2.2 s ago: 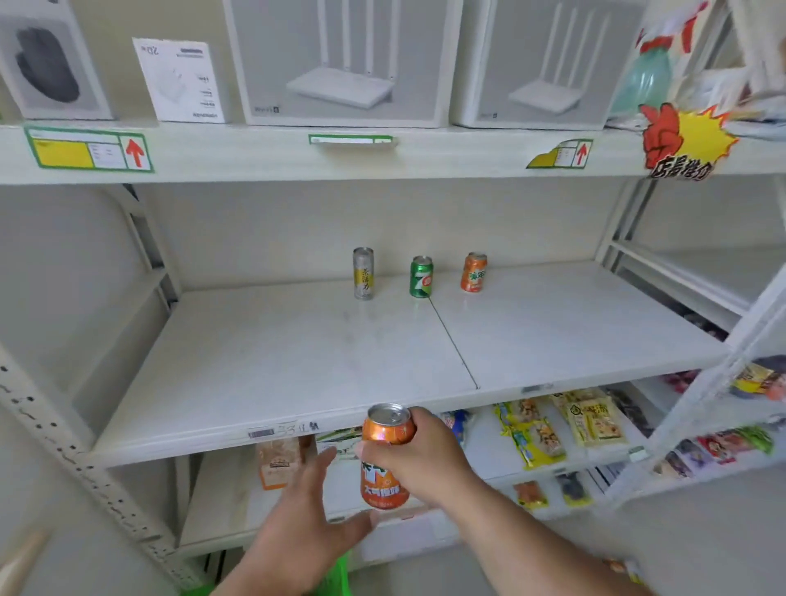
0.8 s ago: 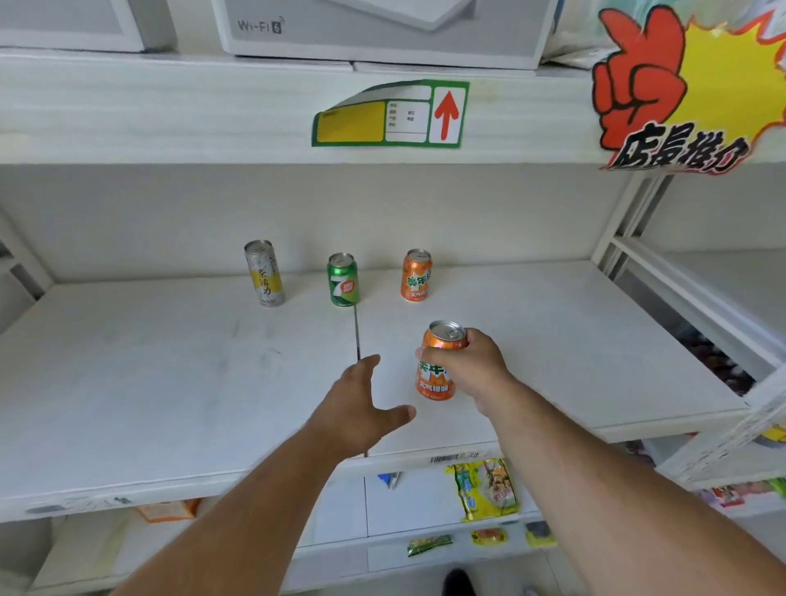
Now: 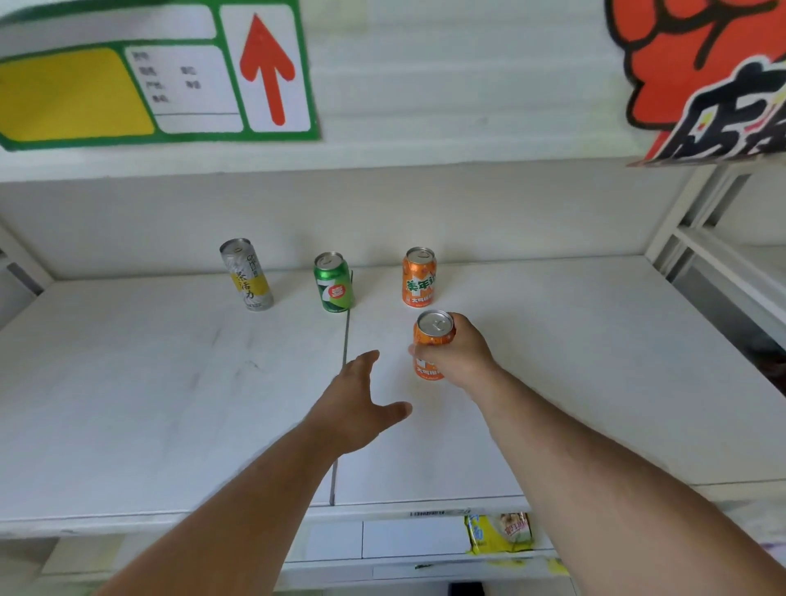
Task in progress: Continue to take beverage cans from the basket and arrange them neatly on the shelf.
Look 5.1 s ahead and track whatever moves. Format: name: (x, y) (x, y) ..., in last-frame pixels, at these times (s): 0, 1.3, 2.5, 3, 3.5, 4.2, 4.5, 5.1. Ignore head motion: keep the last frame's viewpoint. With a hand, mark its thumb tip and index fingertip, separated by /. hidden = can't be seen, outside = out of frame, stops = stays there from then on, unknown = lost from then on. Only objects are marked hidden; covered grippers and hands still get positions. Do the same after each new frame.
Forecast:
orange Mirinda can: (432, 345) (425, 300) stops
left hand: (411, 402)/(375, 345) (420, 351)/(389, 302) (241, 524)/(208, 436) (285, 583)/(336, 508) outside outside outside outside
right hand: (407, 347)/(426, 323) (412, 309)/(435, 295) (267, 511)/(317, 440) unknown

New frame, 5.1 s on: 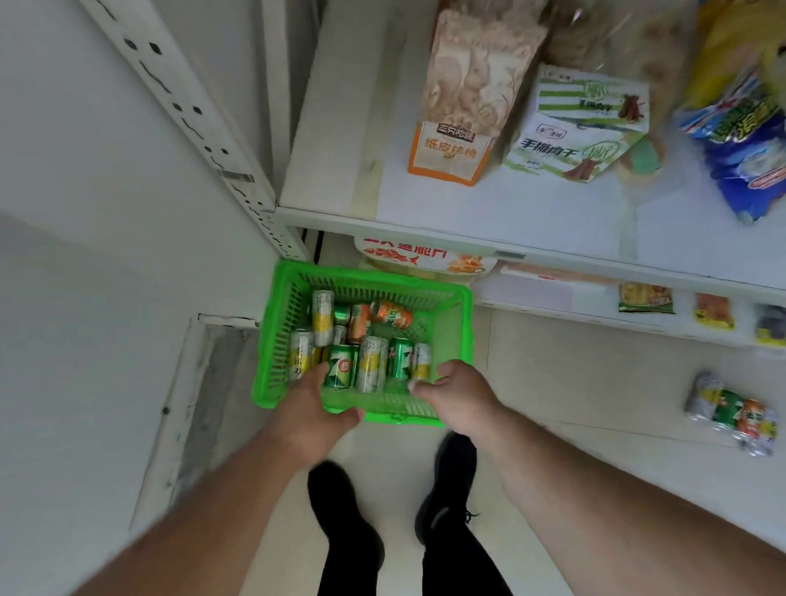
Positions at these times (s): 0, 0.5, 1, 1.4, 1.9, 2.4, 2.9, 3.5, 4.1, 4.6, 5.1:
tall silver and yellow can: (372, 364) (372, 364) (374, 361) (433, 351) hidden hidden hidden hidden hidden outside outside
left hand: (362, 410)/(323, 362) (359, 387)/(338, 355) (363, 382)/(346, 349) (403, 378)/(364, 321) unknown
right hand: (408, 380)/(438, 367) (367, 371)/(384, 370) (357, 359)/(373, 364) (429, 361)/(423, 348) unknown

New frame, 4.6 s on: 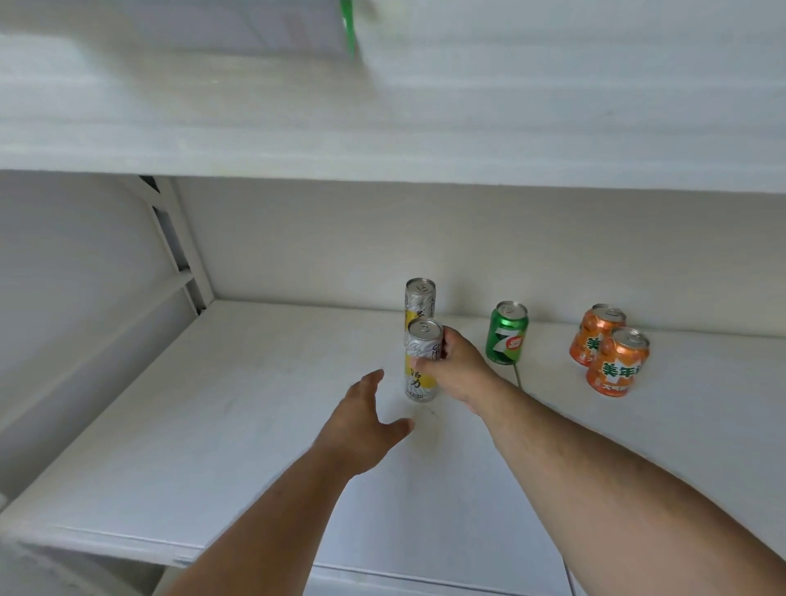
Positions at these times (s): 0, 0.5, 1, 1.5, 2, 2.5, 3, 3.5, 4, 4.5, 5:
tall silver and yellow can: (422, 360) (423, 359) (421, 339) stops
left hand: (412, 416)/(376, 363) (410, 413)/(379, 361) (415, 397)/(385, 347) (410, 399)/(378, 349) (358, 499)/(319, 412) outside outside outside outside outside outside
right hand: (411, 365)/(419, 338) (405, 365)/(434, 360) (410, 344)/(428, 336) (411, 350)/(441, 345) (362, 451)/(415, 396) outside outside outside outside outside outside

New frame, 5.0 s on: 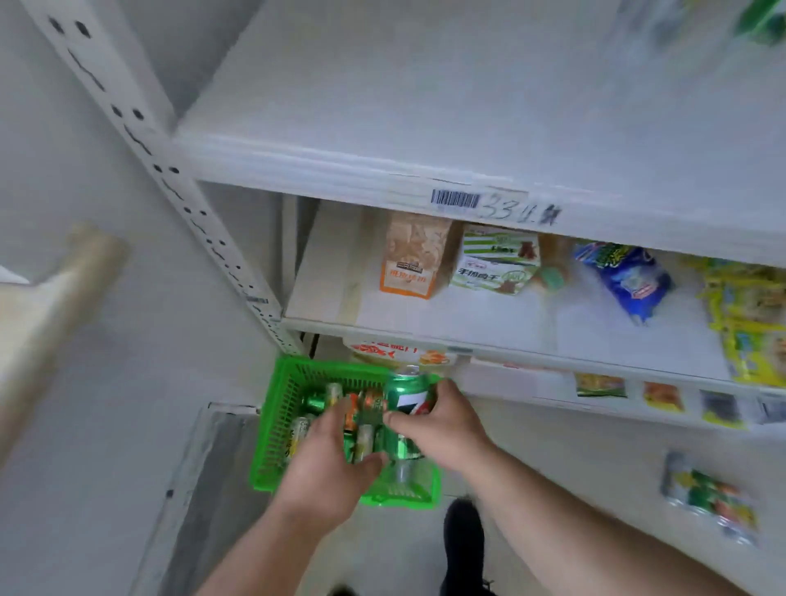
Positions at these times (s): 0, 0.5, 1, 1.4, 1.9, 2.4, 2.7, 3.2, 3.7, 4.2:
green 7UP can: (407, 413) outside outside outside outside outside outside outside outside outside
left hand: (386, 454)/(347, 393) (746, 553)/(617, 278) outside outside outside outside outside outside outside outside
right hand: (386, 415)/(418, 404) (781, 453)/outside outside outside outside outside outside outside outside outside

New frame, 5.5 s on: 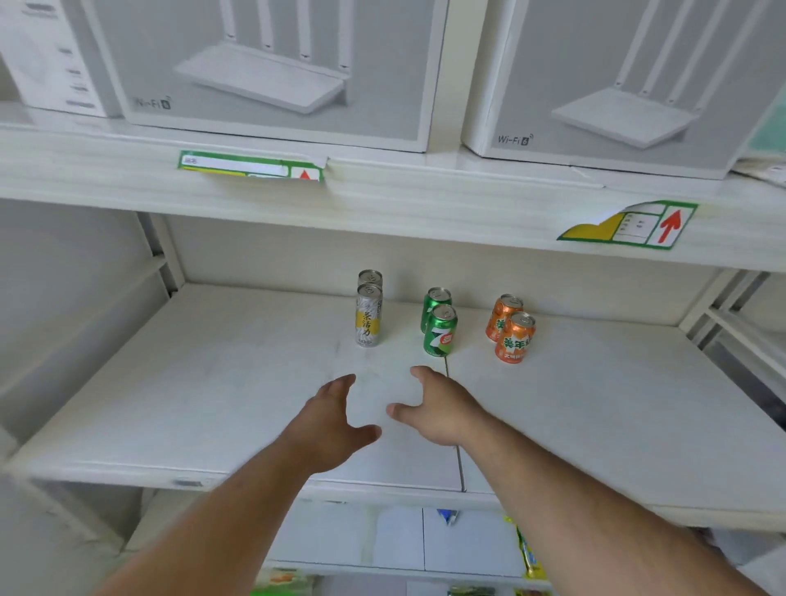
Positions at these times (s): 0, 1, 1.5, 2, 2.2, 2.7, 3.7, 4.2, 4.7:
orange Mirinda can: hidden outside outside outside outside outside outside outside (308, 569)
left hand: (379, 425)/(349, 369) outside outside outside outside outside outside outside/(88, 586) outside/(252, 515)
right hand: (386, 401)/(413, 360) outside/(253, 592) outside outside outside outside outside outside (278, 563)/(329, 539)

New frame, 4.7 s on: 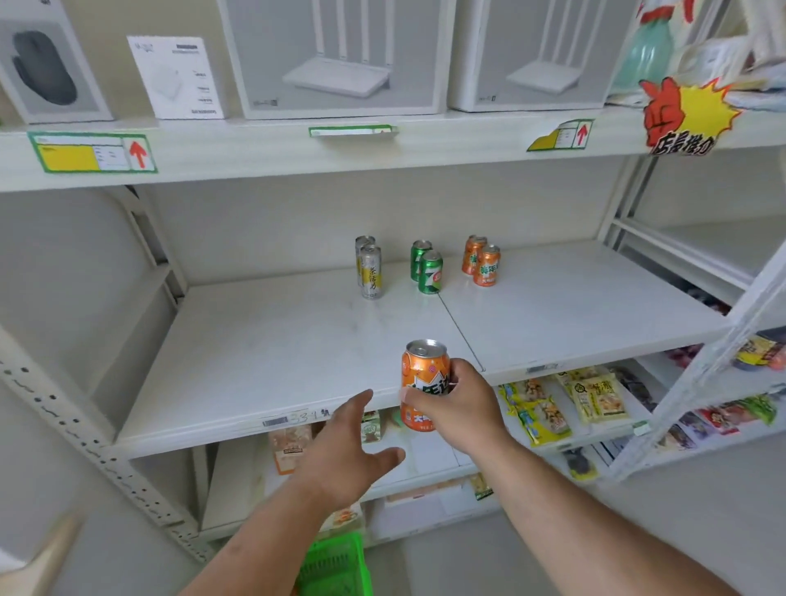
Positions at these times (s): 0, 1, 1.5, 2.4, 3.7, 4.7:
orange Mirinda can: (425, 385) (524, 305) (519, 292) (506, 283) (496, 274) (496, 274)
left hand: (403, 447)/(368, 382) (510, 335)/(477, 300) (516, 315)/(484, 288) (515, 310)/(486, 285) (471, 336)/(436, 310) (344, 569)/(288, 539)
right hand: (404, 390)/(427, 375) (507, 306)/(522, 299) (504, 296)/(520, 286) (497, 294)/(508, 284) (479, 326)/(484, 305) (417, 492)/(411, 455)

